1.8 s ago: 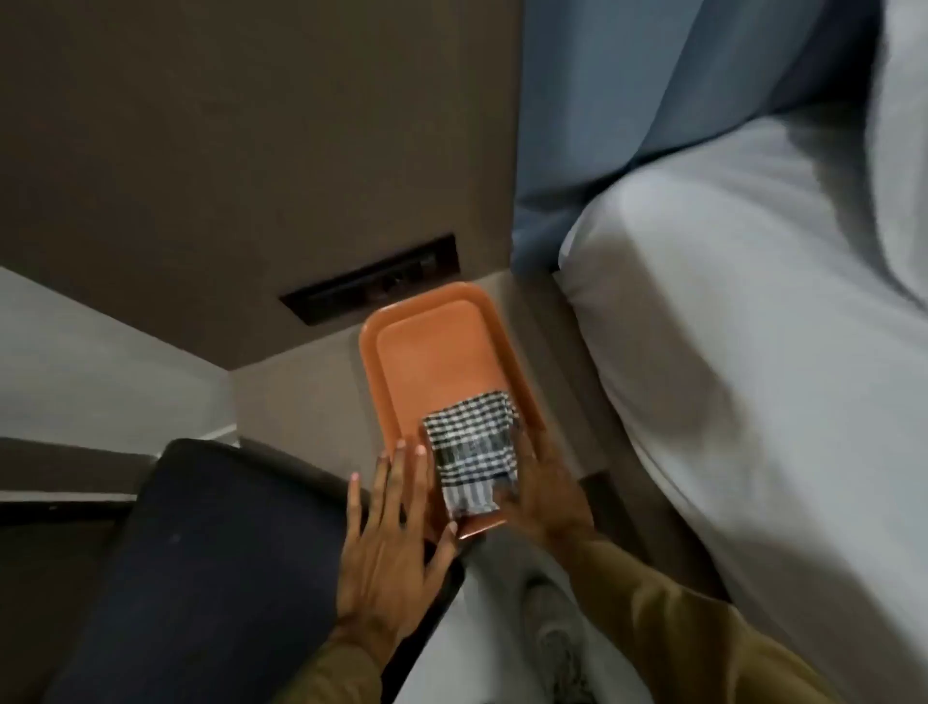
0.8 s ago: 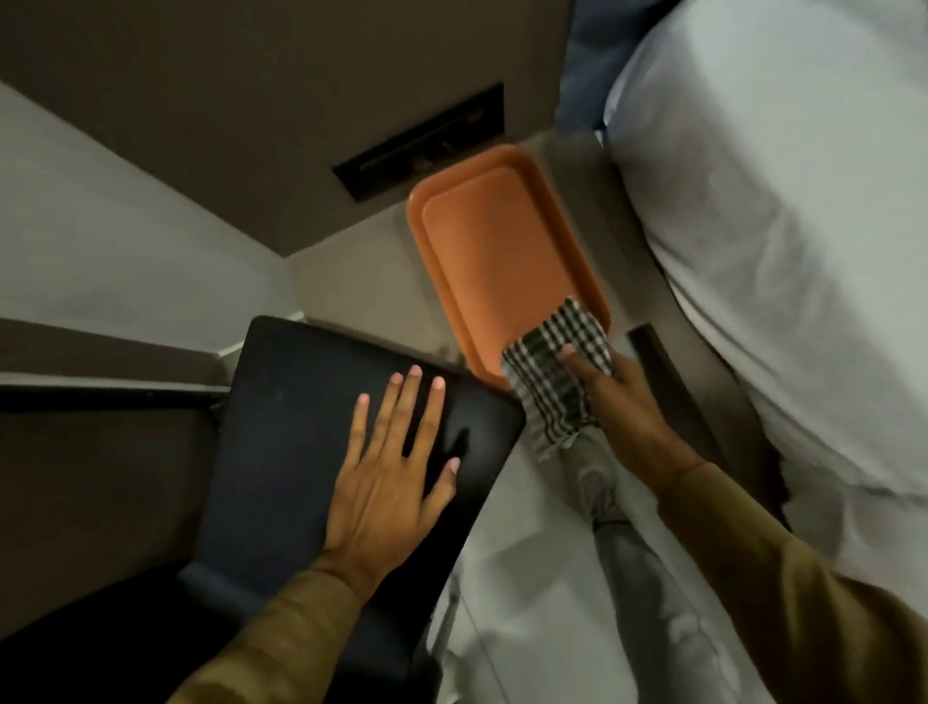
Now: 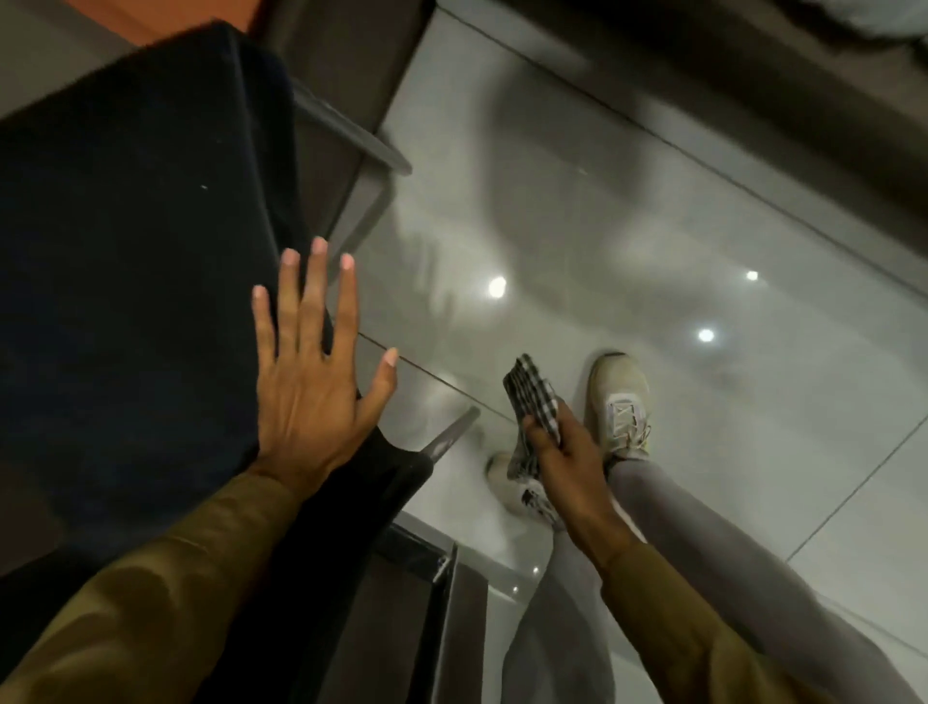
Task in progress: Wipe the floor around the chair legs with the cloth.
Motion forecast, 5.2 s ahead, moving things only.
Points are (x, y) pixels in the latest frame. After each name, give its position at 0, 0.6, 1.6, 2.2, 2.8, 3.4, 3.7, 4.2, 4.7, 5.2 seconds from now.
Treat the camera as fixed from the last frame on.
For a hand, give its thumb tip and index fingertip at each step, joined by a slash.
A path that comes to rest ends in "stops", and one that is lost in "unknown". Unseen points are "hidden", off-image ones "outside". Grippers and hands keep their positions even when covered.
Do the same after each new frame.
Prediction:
black and white checkered cloth: (531, 408) (433, 426) (434, 430) (439, 428) (432, 421) (429, 421) (451, 409) (455, 407) (444, 412) (426, 419)
left hand: (385, 340)/(333, 253) (376, 331)/(325, 257) (373, 328)/(317, 252) (370, 329)/(301, 253) (368, 331)/(307, 257) (370, 329)/(317, 252) (367, 331)/(316, 259) (366, 328)/(317, 261) (369, 329)/(317, 255) (380, 333)/(337, 248)
right hand: (528, 418)/(524, 389) (439, 431)/(438, 406) (429, 446)/(404, 434) (434, 460)/(431, 423) (438, 440)/(421, 415) (435, 450)/(424, 419) (457, 403)/(443, 406) (459, 415)/(453, 397) (456, 419)/(450, 402) (439, 417)/(420, 419)

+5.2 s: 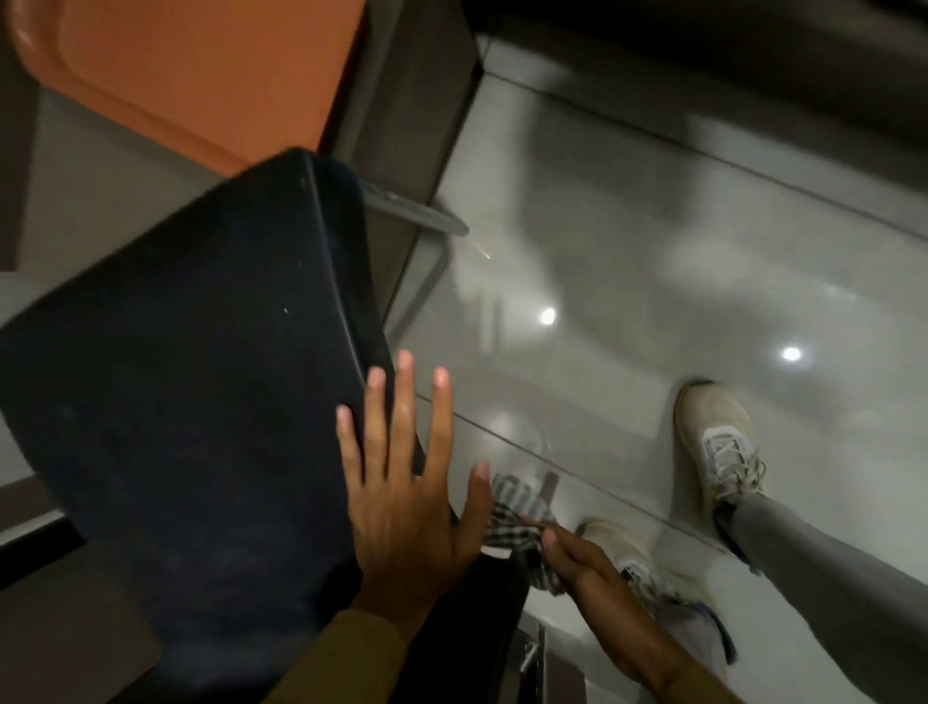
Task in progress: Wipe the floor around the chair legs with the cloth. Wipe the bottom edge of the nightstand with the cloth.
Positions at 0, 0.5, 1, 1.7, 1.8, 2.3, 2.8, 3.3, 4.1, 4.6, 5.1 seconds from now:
black and white checkered cloth: (519, 523) (610, 276) (375, 150) (390, 180) (410, 182) (406, 179) (394, 171) (376, 145) (419, 191) (394, 170) (385, 163)
left hand: (477, 453)/(431, 370) (310, 62)/outside (309, 68)/outside (319, 62)/outside (319, 64)/outside (312, 68)/outside (310, 67)/outside (303, 65)/outside (299, 69)/outside (302, 68)/outside (301, 44)/outside
right hand: (536, 524)/(511, 521) (640, 268)/(611, 259) (374, 185)/(343, 128) (394, 195)/(376, 177) (413, 185)/(404, 182) (401, 183)/(383, 181) (388, 196)/(373, 184) (372, 181)/(351, 157) (412, 177)/(419, 182) (395, 174)/(384, 159) (384, 176)/(377, 157)

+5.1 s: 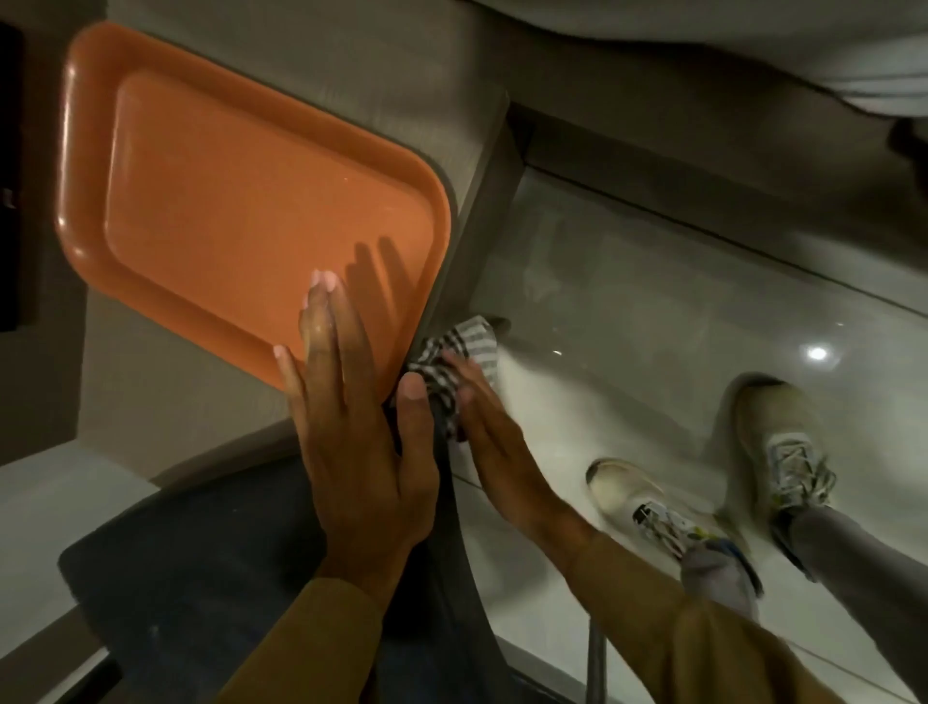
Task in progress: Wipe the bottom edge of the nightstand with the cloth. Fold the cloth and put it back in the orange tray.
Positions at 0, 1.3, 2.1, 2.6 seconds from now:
black and white checkered cloth: (457, 363) (372, 318) (244, 275) (323, 284)
left hand: (401, 367)/(331, 284) (204, 356)/(352, 259) (254, 343)/(193, 349) (368, 316)/(232, 303)
right hand: (460, 386)/(446, 349) (299, 120)/(267, 140) (272, 186)/(182, 120) (344, 230)/(296, 207)

